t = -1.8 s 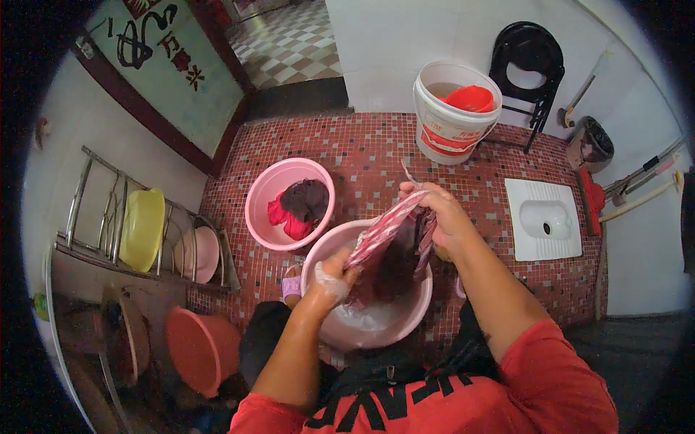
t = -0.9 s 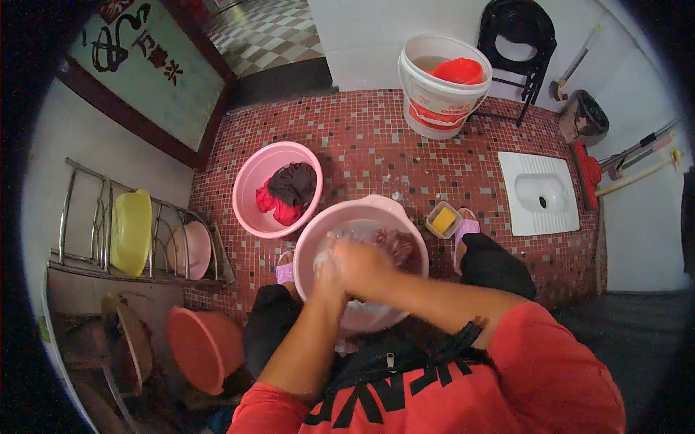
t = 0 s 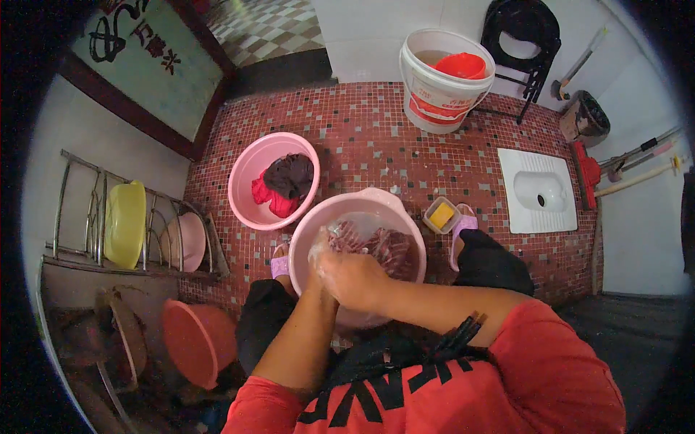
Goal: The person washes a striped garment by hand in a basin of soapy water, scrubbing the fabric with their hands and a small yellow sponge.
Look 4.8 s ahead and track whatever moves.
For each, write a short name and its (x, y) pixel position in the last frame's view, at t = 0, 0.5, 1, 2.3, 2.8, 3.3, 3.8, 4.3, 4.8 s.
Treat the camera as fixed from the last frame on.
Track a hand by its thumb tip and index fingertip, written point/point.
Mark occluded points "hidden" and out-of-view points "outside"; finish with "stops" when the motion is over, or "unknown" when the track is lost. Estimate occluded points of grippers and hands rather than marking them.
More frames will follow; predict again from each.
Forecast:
red and white striped garment: (376, 247) (351, 250) (346, 252) (354, 257) (345, 252) (349, 245) (357, 247) (365, 262) (387, 245)
left hand: (348, 235)/(358, 237) (304, 215)/(320, 217) (320, 218)/(338, 211) (328, 217)/(336, 216) (290, 212)/(312, 222) (277, 213)/(301, 233) (299, 213)/(324, 232) (330, 221)/(357, 220) (319, 218)/(346, 224)
right hand: (334, 257)/(339, 250) (361, 243)/(364, 218) (367, 248)/(343, 244) (369, 238)/(355, 239) (366, 239)/(348, 219) (372, 229)/(347, 214) (354, 209)/(355, 215) (349, 220)/(351, 210) (329, 254)/(329, 242)

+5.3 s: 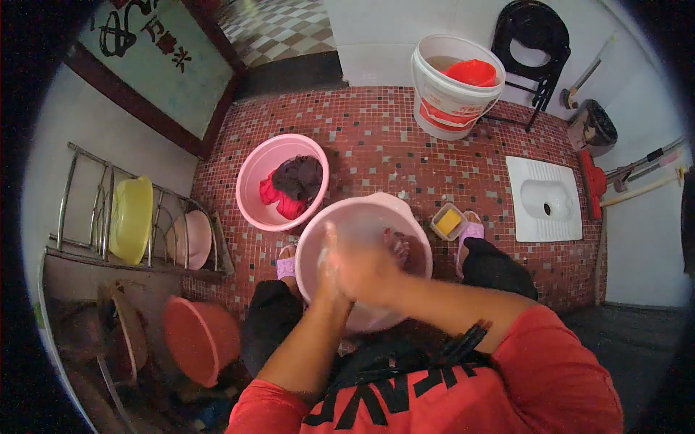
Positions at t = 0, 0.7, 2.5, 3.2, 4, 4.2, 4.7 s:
red and white striped garment: (396, 250) (392, 250) (382, 237) (389, 249) (343, 259) (369, 252) (366, 247)
left hand: (329, 228)/(352, 235) (328, 229)/(346, 233) (359, 236)/(372, 234) (341, 241)/(355, 244) (277, 231)/(283, 228) (328, 256)/(323, 239) (313, 233)/(334, 223)
right hand: (337, 253)/(337, 241) (337, 271)/(335, 260) (395, 169)/(394, 177) (335, 261)/(341, 259) (410, 250)/(402, 235) (426, 218)/(414, 196) (411, 195)/(406, 180)

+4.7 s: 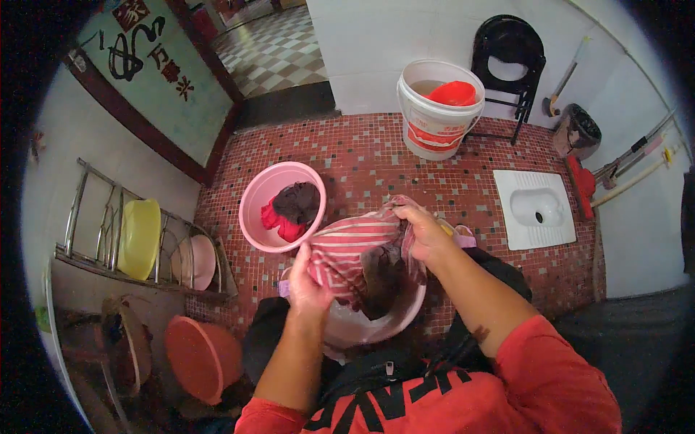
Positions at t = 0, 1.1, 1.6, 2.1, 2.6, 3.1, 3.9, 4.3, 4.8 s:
red and white striped garment: (364, 256) (383, 269) (366, 270) (363, 265) (370, 282) (382, 281) (370, 283) (372, 291) (373, 263)
left hand: (316, 243)/(334, 235) (326, 253)/(342, 253) (334, 242)/(357, 240) (324, 239)/(344, 236) (353, 249)/(367, 250) (348, 260)/(352, 259) (356, 248)/(367, 251) (351, 255)/(360, 254) (349, 248)/(363, 249)
right hand: (402, 208)/(398, 195) (329, 283)/(336, 279) (358, 225)/(360, 237) (368, 210)/(369, 232) (348, 247)/(355, 244) (336, 272)/(343, 268) (346, 247)/(353, 244) (345, 258)/(351, 250) (389, 185)/(384, 200)

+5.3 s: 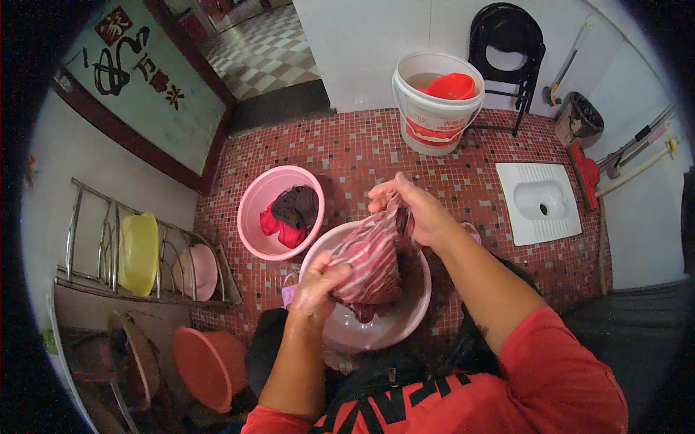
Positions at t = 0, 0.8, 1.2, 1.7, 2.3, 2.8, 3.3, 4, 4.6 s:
red and white striped garment: (369, 260) (383, 297) (373, 284) (364, 257) (372, 296) (352, 292) (348, 277) (344, 283) (340, 259)
left hand: (350, 269)/(353, 251) (342, 252)/(362, 253) (334, 251)/(362, 256) (321, 248)/(339, 236) (343, 252)/(368, 252) (323, 277)/(337, 265) (286, 278)/(302, 277) (291, 270)/(315, 263) (292, 257)/(311, 252)
right hand: (399, 173)/(376, 196) (340, 268)/(346, 260) (357, 222)/(362, 232) (374, 196)/(370, 207) (352, 241)/(353, 236) (379, 264)/(366, 257) (390, 213)/(386, 214) (450, 239)/(447, 236) (447, 250)/(446, 251)

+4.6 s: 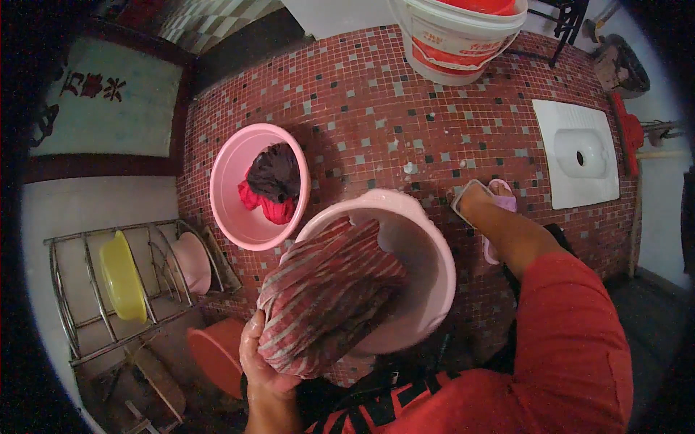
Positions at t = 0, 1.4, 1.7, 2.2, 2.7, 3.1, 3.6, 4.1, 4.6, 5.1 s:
red and white striped garment: (324, 295) (329, 365) (321, 382) (348, 373) (378, 377) (370, 397) (345, 370) (352, 386) (338, 380) (372, 387)
yellow soap bar: hidden (348, 341) (340, 306) (383, 272) (386, 302) (352, 311) (381, 261) (361, 312) (385, 341) (384, 330)
left hand: (253, 310)/(281, 290) (262, 352)/(275, 365) (289, 370)/(297, 362) (287, 409)/(314, 398) (354, 399)/(363, 365) (325, 377)/(346, 370) (297, 417)/(313, 391) (309, 433)/(314, 407) (263, 362)/(277, 344) (350, 384)/(356, 368)
right hand: (472, 210)/(470, 209) (364, 349)/(351, 327) (351, 324)/(346, 300) (389, 301)/(375, 269) (390, 333)/(363, 308) (369, 324)/(351, 294) (382, 290)/(376, 265) (382, 334)/(367, 308) (393, 369)/(356, 339) (384, 355)/(357, 327)

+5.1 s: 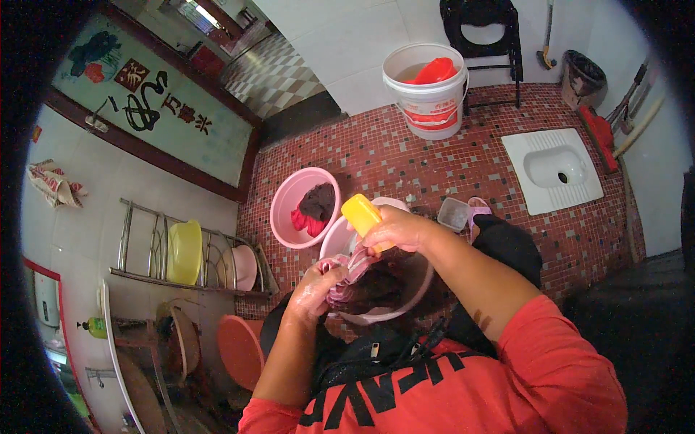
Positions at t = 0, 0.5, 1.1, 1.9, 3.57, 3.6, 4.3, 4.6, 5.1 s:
red and white striped garment: (361, 282) (363, 284) (365, 286) (362, 281) (347, 267) (344, 268) (332, 266) (335, 260) (337, 266)
yellow soap bar: (364, 218) (362, 222) (372, 226) (362, 219) (354, 278) (359, 281) (360, 245) (359, 262) (368, 277)
left hand: (346, 271)/(352, 265) (337, 264)/(351, 255) (345, 292)/(356, 272) (332, 260)/(347, 261) (296, 243)/(324, 238) (294, 242)/(323, 236) (281, 243)/(305, 232) (289, 241)/(314, 230) (287, 239)/(316, 229)
right hand: (366, 244)/(354, 229) (362, 249)/(352, 232) (364, 243)/(357, 232) (363, 240)/(356, 223) (366, 266)/(364, 256) (372, 272)/(370, 264) (368, 267)/(362, 249) (371, 274)/(361, 261) (376, 276)/(375, 270)

